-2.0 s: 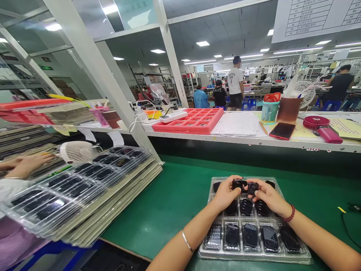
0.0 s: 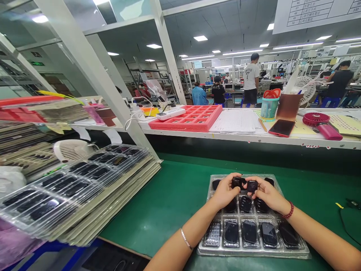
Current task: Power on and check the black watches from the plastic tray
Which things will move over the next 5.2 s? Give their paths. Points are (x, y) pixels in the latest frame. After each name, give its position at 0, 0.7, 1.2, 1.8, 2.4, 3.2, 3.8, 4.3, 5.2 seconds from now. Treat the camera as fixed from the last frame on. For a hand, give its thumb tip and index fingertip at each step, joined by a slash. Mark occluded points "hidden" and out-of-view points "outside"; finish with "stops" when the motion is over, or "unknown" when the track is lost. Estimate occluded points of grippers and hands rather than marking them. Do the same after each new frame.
left hand: (239, 190)/(242, 176) (239, 190)/(242, 177) (237, 192)/(243, 177) (238, 191)/(243, 178) (236, 192)/(243, 179) (239, 190)/(243, 179) (241, 188)/(243, 180) (242, 185)/(244, 184) (240, 185)/(244, 179)
right hand: (254, 193)/(246, 181) (252, 192)/(246, 181) (252, 192)/(245, 181) (255, 196)/(245, 181) (254, 195)/(245, 181) (252, 192)/(245, 183) (251, 191)/(245, 183) (251, 188)/(246, 186) (250, 192)/(249, 191)

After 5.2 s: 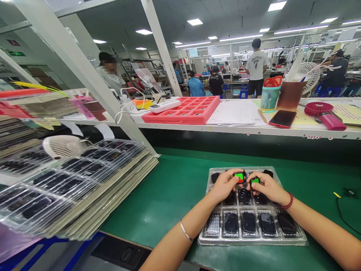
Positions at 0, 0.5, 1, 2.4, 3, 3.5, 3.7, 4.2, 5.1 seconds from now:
black smartwatch body: (239, 177) (239, 177) (238, 177) (236, 178) (236, 177) (236, 177) (237, 174) (230, 165) (239, 177)
black smartwatch body: (255, 182) (253, 180) (252, 181) (253, 183) (250, 182) (250, 181) (251, 178) (260, 166) (254, 178)
left hand: (239, 178)/(243, 172) (240, 183)/(244, 172) (240, 184)/(244, 173) (239, 185)/(242, 172) (239, 182)/(242, 172) (239, 185)/(243, 172) (241, 184)/(240, 167) (225, 161)/(238, 168) (242, 183)/(245, 172)
right hand: (249, 185)/(248, 184) (249, 187)/(247, 178) (249, 188)/(246, 178) (251, 186)/(246, 180) (251, 187)/(244, 177) (251, 188)/(243, 176) (252, 186)/(246, 168) (264, 163)/(251, 169) (250, 185)/(249, 177)

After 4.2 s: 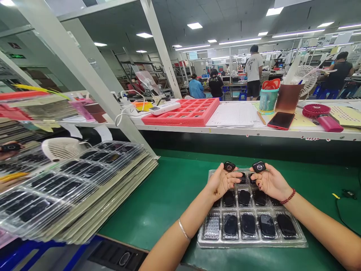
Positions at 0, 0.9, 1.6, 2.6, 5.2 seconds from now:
black smartwatch body: (229, 166) (238, 179) stops
black smartwatch body: (259, 167) (254, 180) (253, 181) (254, 182) (307, 235)
left hand: (224, 163)/(238, 169) (241, 185)/(244, 174) (241, 186)/(244, 175) (241, 188)/(244, 175) (243, 182)/(241, 175)
right hand: (263, 165)/(251, 170) (250, 186)/(248, 179) (250, 187)/(247, 179) (251, 188)/(247, 181) (314, 228)/(276, 204)

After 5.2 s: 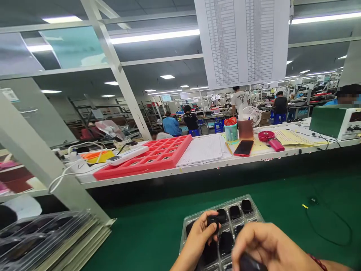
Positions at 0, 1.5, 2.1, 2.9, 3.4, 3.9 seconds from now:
black smartwatch body: (213, 221) (205, 223) (211, 222) (214, 219) (214, 222) (213, 222)
black smartwatch body: (251, 263) (278, 207) (228, 217) (224, 216) (224, 220) (223, 220)
left hand: (219, 223)/(217, 214) (204, 231)/(208, 207) (217, 224)/(215, 215) (212, 221)/(215, 207) (215, 226)/(216, 212) (215, 226)/(216, 214)
right hand: (252, 253)/(231, 241) (277, 234)/(250, 196) (228, 224)/(222, 212) (228, 218)/(221, 205) (227, 224)/(220, 212) (227, 224)/(219, 213)

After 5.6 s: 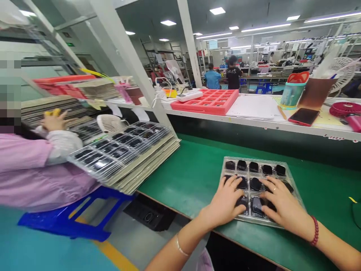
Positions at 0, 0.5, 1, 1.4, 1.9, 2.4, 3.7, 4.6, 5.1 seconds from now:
black smartwatch body: (243, 205) (251, 167) (250, 170) (248, 171) (248, 173) (247, 173) (248, 171) stops
black smartwatch body: (258, 206) (261, 169) (260, 171) (262, 172) (265, 176) (263, 175) (263, 173) (259, 177) (262, 174)
left hand: (243, 209)/(245, 199) (251, 168)/(254, 161) (251, 171)/(252, 164) (248, 177)/(253, 166) (251, 172)/(252, 169) (253, 174)/(252, 170) (249, 177)/(252, 169) (248, 172)/(251, 168) (248, 170)/(251, 165)
right hand: (266, 206)/(264, 203) (263, 169)/(258, 163) (263, 172)/(257, 164) (262, 175)/(256, 164) (263, 171)/(259, 172) (260, 174)/(256, 171) (260, 178)/(256, 171) (260, 176)/(253, 171) (262, 171)/(256, 169)

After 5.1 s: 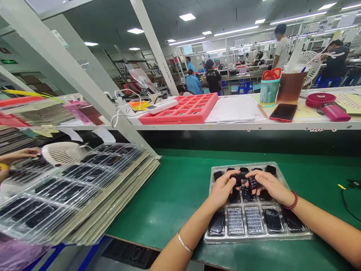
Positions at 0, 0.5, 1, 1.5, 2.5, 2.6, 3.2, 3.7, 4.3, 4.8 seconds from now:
right hand: (252, 180)/(246, 177) (251, 184)/(245, 178) (251, 185)/(245, 181) (251, 186)/(245, 181) (253, 190)/(244, 179) (253, 189)/(245, 180) (255, 194)/(244, 180) (255, 193)/(244, 179) (254, 191)/(245, 177) (253, 184)/(245, 170)

